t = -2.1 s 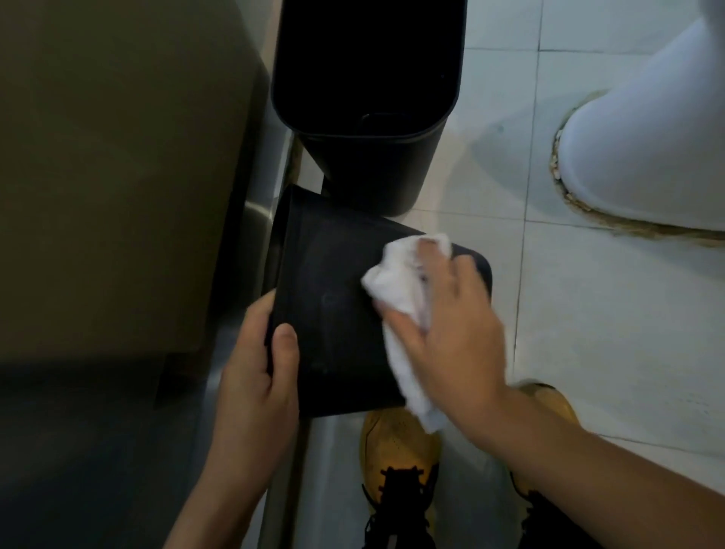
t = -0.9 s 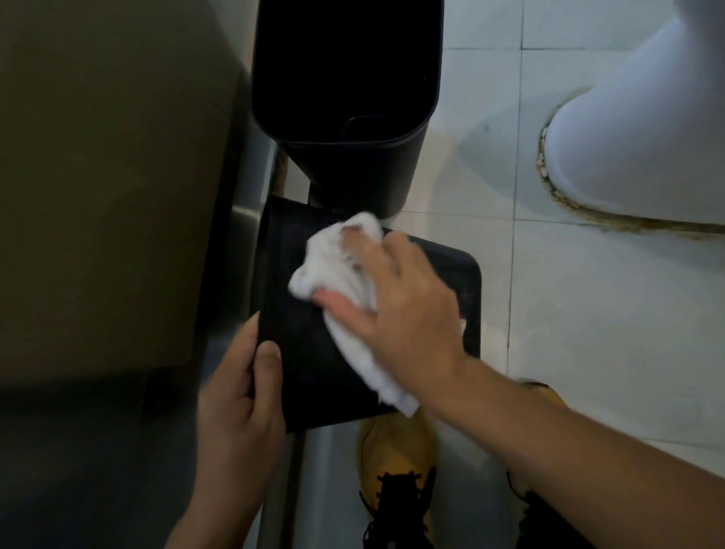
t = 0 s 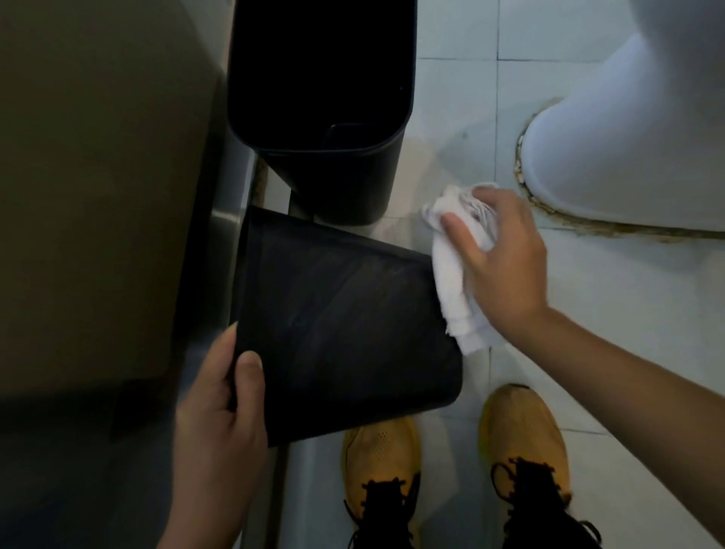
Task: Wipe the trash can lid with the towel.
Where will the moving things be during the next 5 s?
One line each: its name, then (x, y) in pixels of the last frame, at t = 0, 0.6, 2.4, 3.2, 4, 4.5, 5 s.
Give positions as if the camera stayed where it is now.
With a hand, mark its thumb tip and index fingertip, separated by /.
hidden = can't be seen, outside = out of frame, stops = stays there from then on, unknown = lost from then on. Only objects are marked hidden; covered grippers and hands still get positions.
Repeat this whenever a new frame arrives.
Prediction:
white towel: (462, 260) (468, 274) (438, 309) (613, 313) (625, 299) (701, 266) outside
left hand: (249, 346)/(255, 310) (251, 352)/(267, 312) (289, 380)/(278, 365) (526, 270)/(537, 237) (471, 374)/(539, 348) unknown
right hand: (452, 213)/(476, 192) (454, 235)/(478, 212) (484, 246)/(495, 196) (658, 268)/(646, 218) outside outside unknown

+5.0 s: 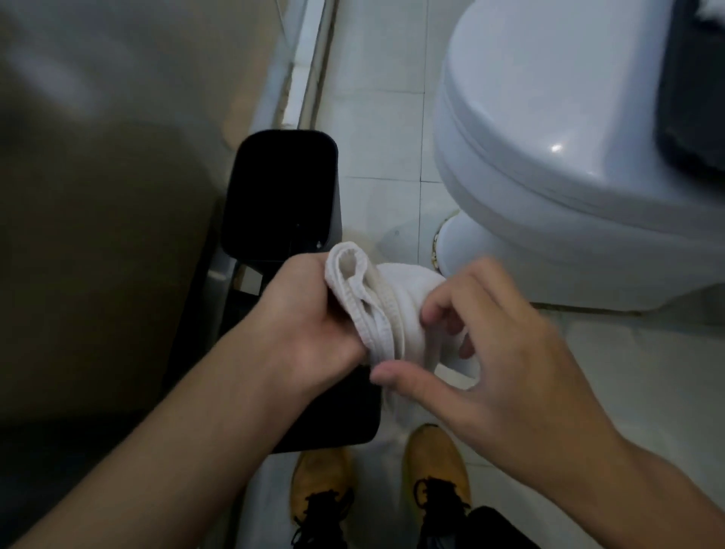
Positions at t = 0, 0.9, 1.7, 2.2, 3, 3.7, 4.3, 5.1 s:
white towel: (391, 315) (563, 437) (341, 459) hidden (147, 420) (252, 328) (333, 350) (357, 385)
left hand: (389, 271)/(447, 281) (262, 336)/(316, 339) (238, 126)/(352, 223) unknown
right hand: (370, 373)/(424, 334) (670, 90)/outside (611, 283)/(588, 308) (451, 390)/(416, 373) (356, 381)/(331, 395) (536, 247)/(566, 248) (577, 280)/(603, 250) (374, 371)/(359, 349)

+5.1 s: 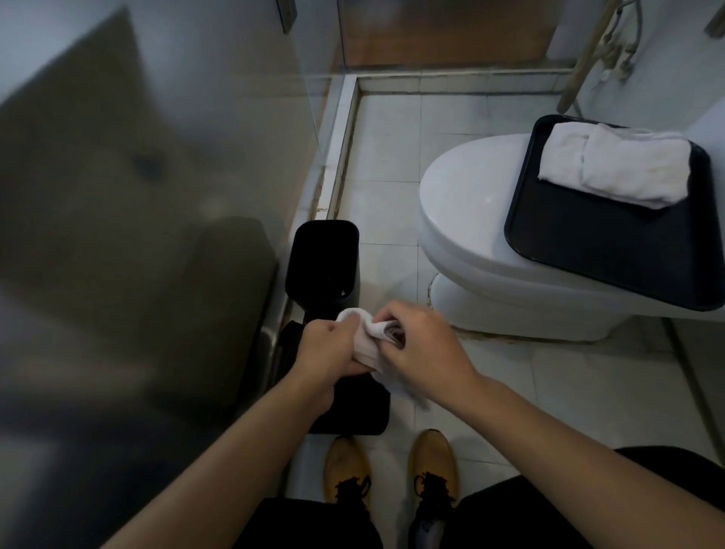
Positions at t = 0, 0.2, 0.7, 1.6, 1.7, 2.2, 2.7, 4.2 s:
white towel: (374, 345) (368, 353) (391, 330) (306, 387) (310, 388) (300, 359) (351, 342) (397, 349)
left hand: (358, 318)/(369, 332) (358, 314)/(368, 334) (335, 291)/(354, 301) (288, 378)/(293, 389) (288, 368)/(290, 388) (288, 371)/(290, 391) (294, 363)/(293, 384) (293, 369)/(293, 391)
right hand: (380, 338)/(375, 328) (373, 357)/(353, 329) (386, 342)/(373, 312) (311, 408)/(311, 371) (311, 394)/(311, 368) (310, 367)/(309, 348) (353, 350)/(358, 341) (406, 355)/(405, 339)

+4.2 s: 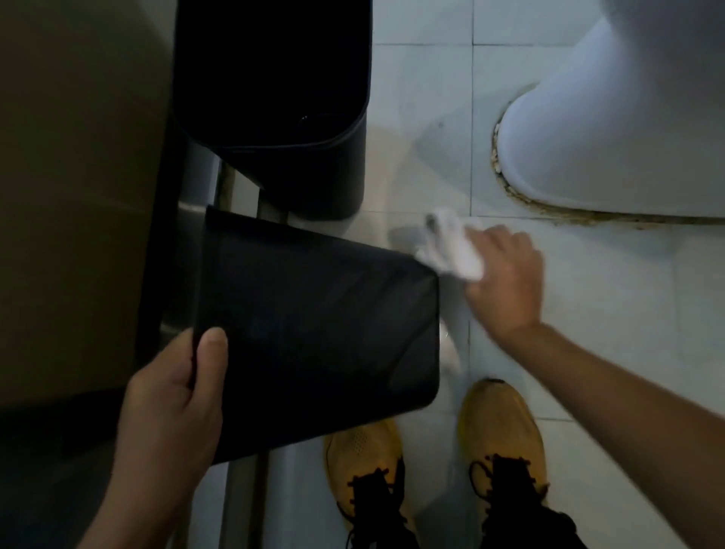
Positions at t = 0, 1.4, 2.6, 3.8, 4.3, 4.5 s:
white towel: (451, 251) (395, 338) (305, 376) (354, 346) (233, 426) (268, 416)
left hand: (221, 331)/(234, 376) (224, 319)/(241, 353) (224, 332)/(231, 378) (212, 321)/(234, 372) (215, 331)/(253, 375) (213, 328)/(265, 352)
right hand: (470, 264)/(466, 230) (398, 337)/(398, 304) (308, 376)/(311, 328) (327, 393)/(354, 269) (232, 449)/(202, 419) (277, 431)/(252, 421)

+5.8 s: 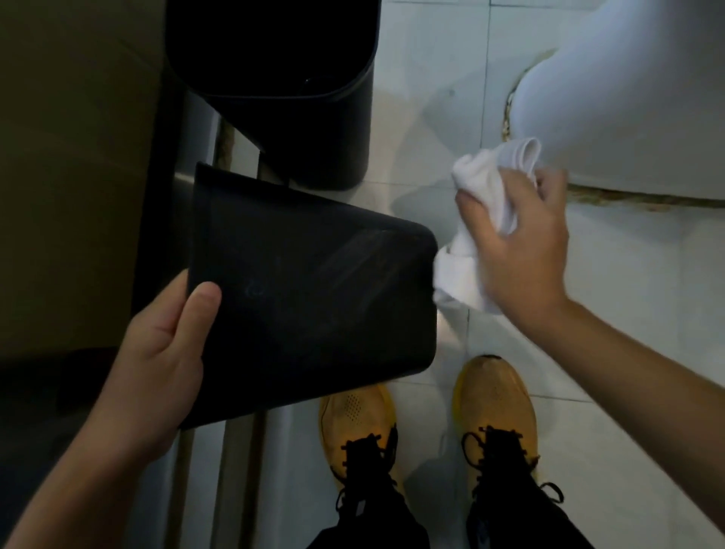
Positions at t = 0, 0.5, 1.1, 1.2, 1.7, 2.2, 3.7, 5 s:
white towel: (481, 224) (350, 252) (380, 290) (385, 290) (280, 294) (418, 201) (300, 237) (370, 248)
left hand: (207, 280)/(252, 264) (211, 275)/(247, 267) (211, 280)/(255, 273) (213, 279)/(253, 266) (212, 277)/(242, 304) (207, 273)/(258, 282) (204, 272)/(226, 229) (210, 280)/(237, 239)
right hand: (463, 194)/(489, 177) (335, 248)/(346, 213) (355, 331)/(393, 228) (365, 366)/(391, 226) (239, 356)/(298, 242) (383, 183)/(447, 181) (254, 237)/(316, 185) (332, 237)/(389, 194)

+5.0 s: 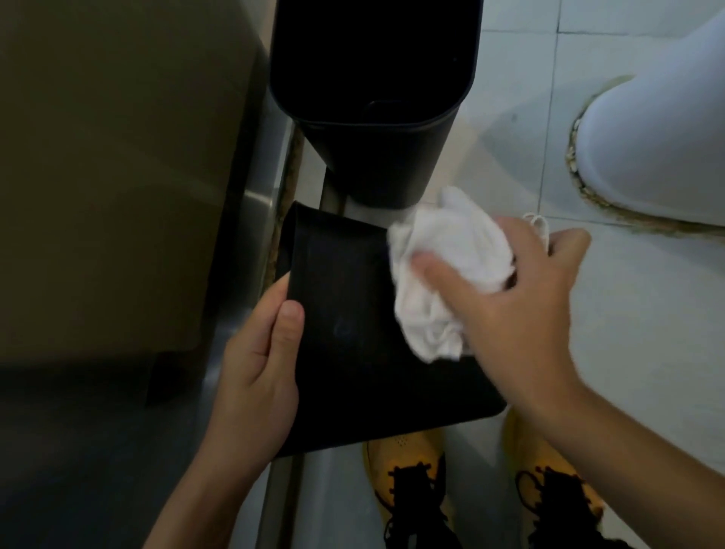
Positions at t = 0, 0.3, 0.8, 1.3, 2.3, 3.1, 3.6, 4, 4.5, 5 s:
small black plastic bin: (391, 331) (386, 326) (390, 329) (386, 328) (387, 334) (392, 334) (393, 337) (395, 333) (407, 340) (391, 349)
white towel: (450, 274) (375, 331) (513, 269) (413, 330) (368, 266) (400, 260) (352, 294) (492, 249) (368, 293) (519, 256)
left hand: (297, 297)/(325, 258) (296, 293)/(322, 254) (300, 291)/(331, 253) (294, 286)/(326, 250) (290, 290)/(323, 262) (296, 288)/(331, 257) (299, 291)/(328, 262) (301, 287)/(337, 270) (325, 289)/(352, 282) (311, 286)/(333, 318)
right hand: (415, 262)/(469, 220) (333, 349)/(370, 268) (486, 248)/(533, 229) (370, 364)/(403, 272) (332, 261)/(389, 218) (364, 255)/(422, 212) (314, 295)/(377, 247) (467, 218)/(524, 214) (332, 297)/(393, 241) (496, 231)/(555, 218)

